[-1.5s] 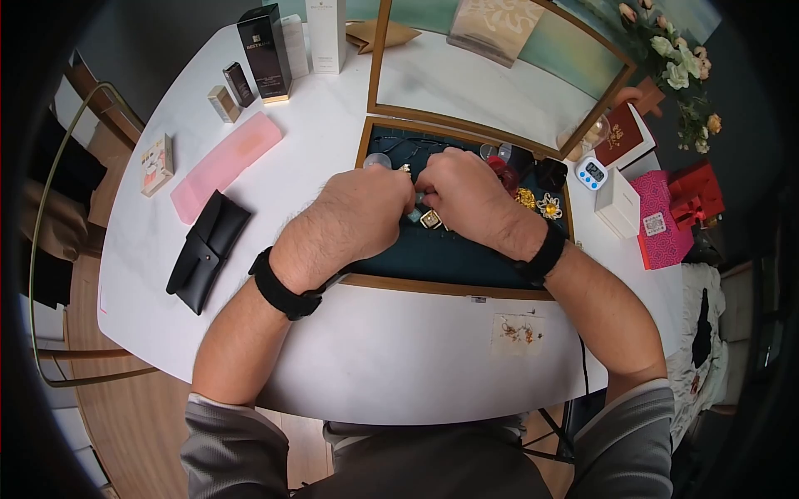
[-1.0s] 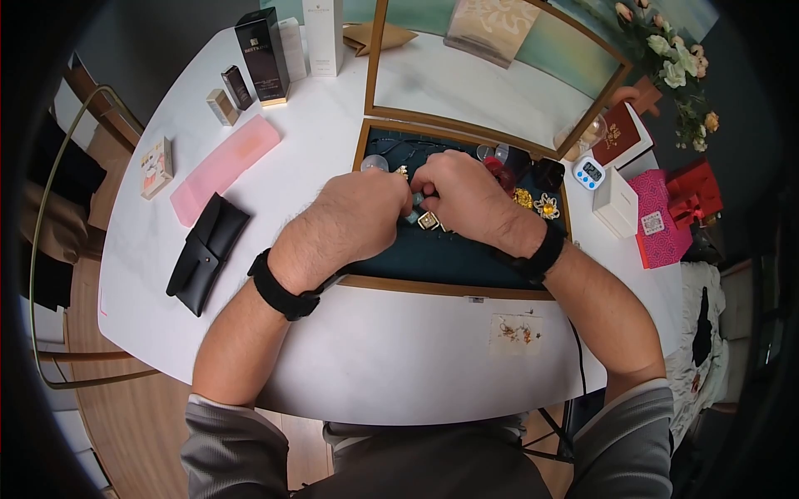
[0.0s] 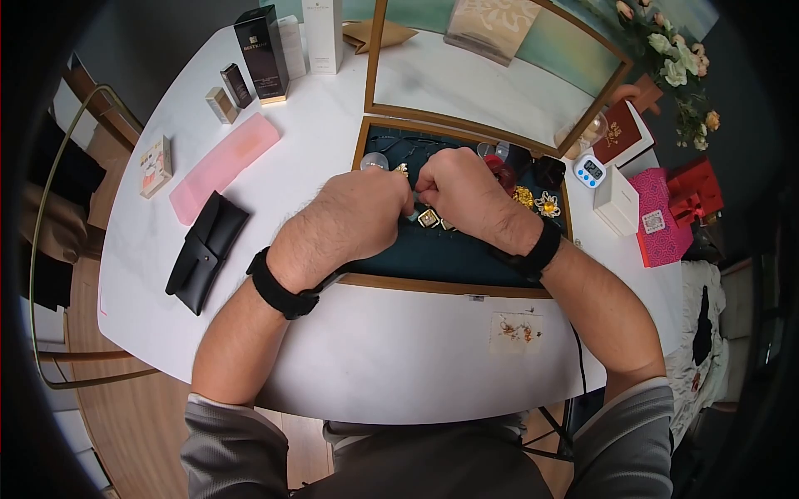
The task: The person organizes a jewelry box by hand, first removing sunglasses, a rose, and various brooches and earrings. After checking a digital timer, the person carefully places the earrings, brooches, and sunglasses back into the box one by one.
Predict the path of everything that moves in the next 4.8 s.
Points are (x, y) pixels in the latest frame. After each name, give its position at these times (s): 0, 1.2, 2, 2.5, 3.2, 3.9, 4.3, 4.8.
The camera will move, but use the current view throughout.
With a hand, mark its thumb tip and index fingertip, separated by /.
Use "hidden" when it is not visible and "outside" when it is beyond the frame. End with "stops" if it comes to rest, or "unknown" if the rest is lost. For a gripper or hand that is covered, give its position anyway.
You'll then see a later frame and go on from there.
left hand: (377, 210)/(399, 216) (378, 215)/(394, 216) (376, 217)/(389, 218) (404, 208)/(415, 203) (407, 219)/(407, 215) (409, 223)/(411, 213) (411, 223)/(413, 211) (404, 225)/(410, 211)
right hand: (424, 196)/(423, 192) (431, 199)/(433, 202) (425, 213)/(423, 209) (562, 218)/(568, 214) (598, 234)/(605, 233) (616, 237)/(623, 236) (615, 241)/(623, 240) (612, 242)/(621, 241)

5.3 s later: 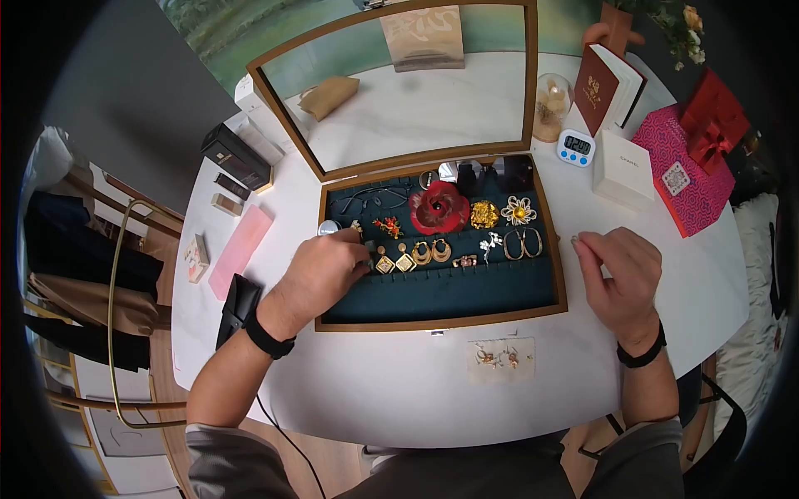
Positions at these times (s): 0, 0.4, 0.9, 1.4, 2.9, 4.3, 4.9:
left hand: (360, 269)/(362, 261) (361, 269)/(360, 266) (351, 262)/(349, 258) (440, 358)/(407, 371) (451, 357)/(427, 366) (486, 315)/(484, 312) (491, 330)/(491, 324)
right hand: (580, 243)/(587, 240) (583, 240)/(590, 240) (589, 245)/(596, 247) (590, 239)/(591, 233) (581, 247)/(569, 225) (515, 322)/(510, 299) (513, 327)/(514, 323)

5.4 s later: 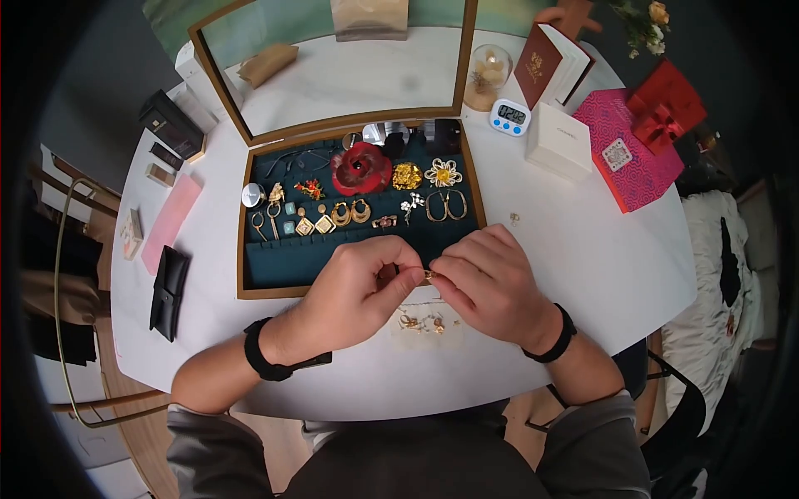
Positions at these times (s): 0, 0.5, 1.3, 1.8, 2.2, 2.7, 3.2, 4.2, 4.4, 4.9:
gold drop earring with square pendant: (428, 273) (470, 214) (466, 221) (463, 224) (464, 227) stops
left hand: (417, 276)/(412, 278) (456, 211)/(452, 217) (457, 210)/(457, 209) (454, 213)/(456, 212) (451, 217)/(454, 217) (450, 215)/(454, 216) (436, 188)/(436, 187) (414, 205)/(419, 204) (408, 205)/(414, 202) (399, 328)/(402, 322)
right hand: (438, 280)/(441, 271) (482, 224)/(483, 217) (476, 228)/(474, 226) (473, 226)/(472, 227) (472, 233)/(472, 234) (495, 219)/(494, 220) (518, 215)/(511, 207) (535, 216)/(517, 205) (527, 222)/(516, 216) (513, 198)/(513, 197)

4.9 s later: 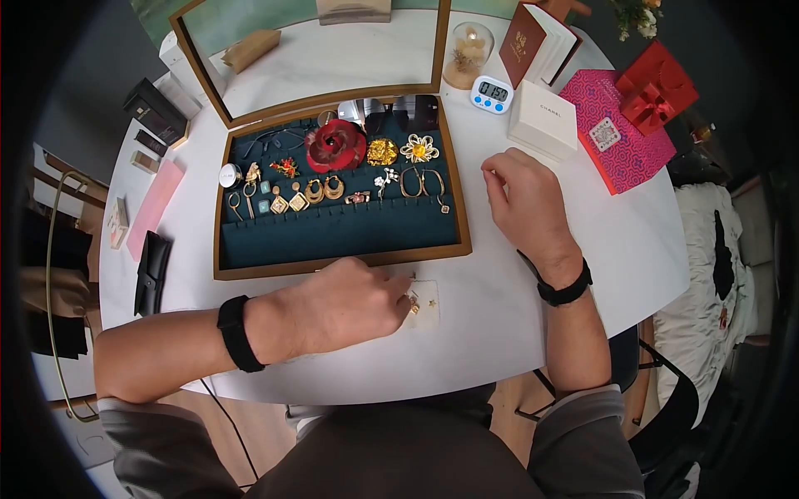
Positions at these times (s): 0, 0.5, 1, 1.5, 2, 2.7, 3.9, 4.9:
gold drop earring with square pendant: hidden hidden hidden hidden (442, 193) (428, 204) stops
left hand: (371, 306)/(375, 301) (369, 305)/(378, 297) (368, 304)/(377, 298) (394, 235)/(396, 232) (420, 194)/(427, 192) (412, 212)/(418, 204) (391, 220)/(420, 203) (396, 216)/(423, 199)
right hand: (491, 172)/(491, 172) (488, 176)/(489, 178) (486, 178)/(487, 180) (475, 184)/(476, 182) (449, 204)/(455, 202) (443, 193)/(444, 197) (430, 188)/(438, 190) (438, 173)/(439, 174)

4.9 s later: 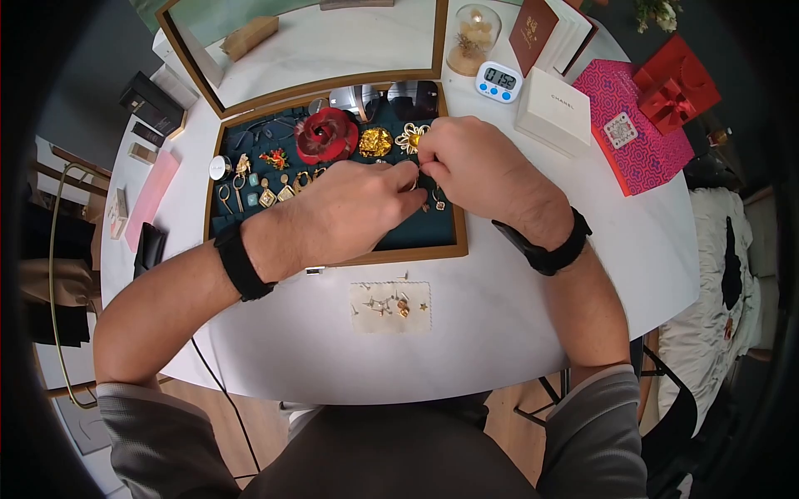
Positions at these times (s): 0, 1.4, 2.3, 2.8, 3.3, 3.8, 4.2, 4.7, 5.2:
left hand: (386, 212)/(416, 194) (404, 189)/(409, 186) (413, 203)/(423, 199) (409, 193)/(415, 184) (407, 208)/(412, 200) (383, 222)/(399, 212) (385, 216)/(412, 204) (376, 210)/(402, 197) (341, 279)/(340, 276)
right hand: (434, 166)/(436, 167) (448, 148)/(449, 149) (455, 155)/(456, 152) (447, 186)/(444, 180) (445, 181)/(439, 179) (435, 192)/(425, 186) (435, 186)/(429, 187) (438, 176)/(433, 175) (486, 152)/(485, 155)

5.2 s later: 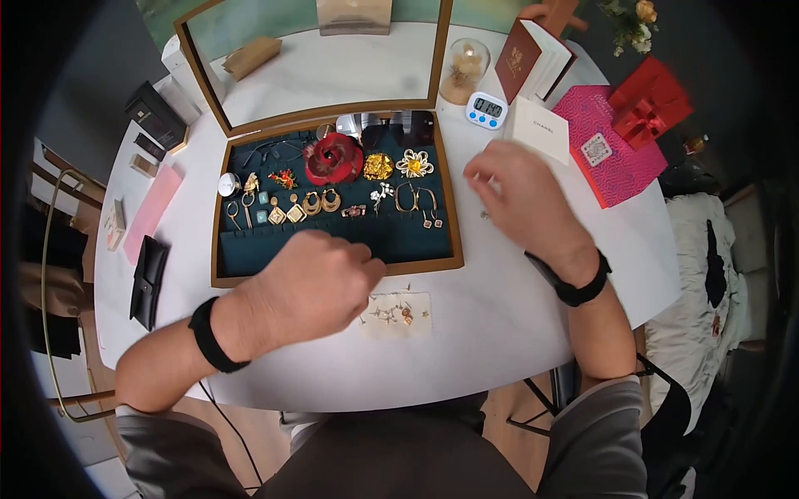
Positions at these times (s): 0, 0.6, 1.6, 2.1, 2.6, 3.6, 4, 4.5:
tiny stud earring: hidden hidden hidden hidden hidden hidden (417, 165) (436, 185)
left hand: (354, 288)/(354, 285) (386, 369)/(393, 361) (375, 335)/(380, 327) (348, 252)/(341, 240) (347, 244)/(341, 235) (345, 252)/(350, 234) (397, 197)/(412, 160) (421, 194)/(424, 179)
right hand: (479, 176)/(478, 178) (446, 211)/(436, 206) (442, 206)/(439, 206) (439, 210)/(436, 210) (451, 194)/(448, 191) (496, 216)/(488, 209) (439, 176)/(438, 157) (445, 187)/(455, 173)

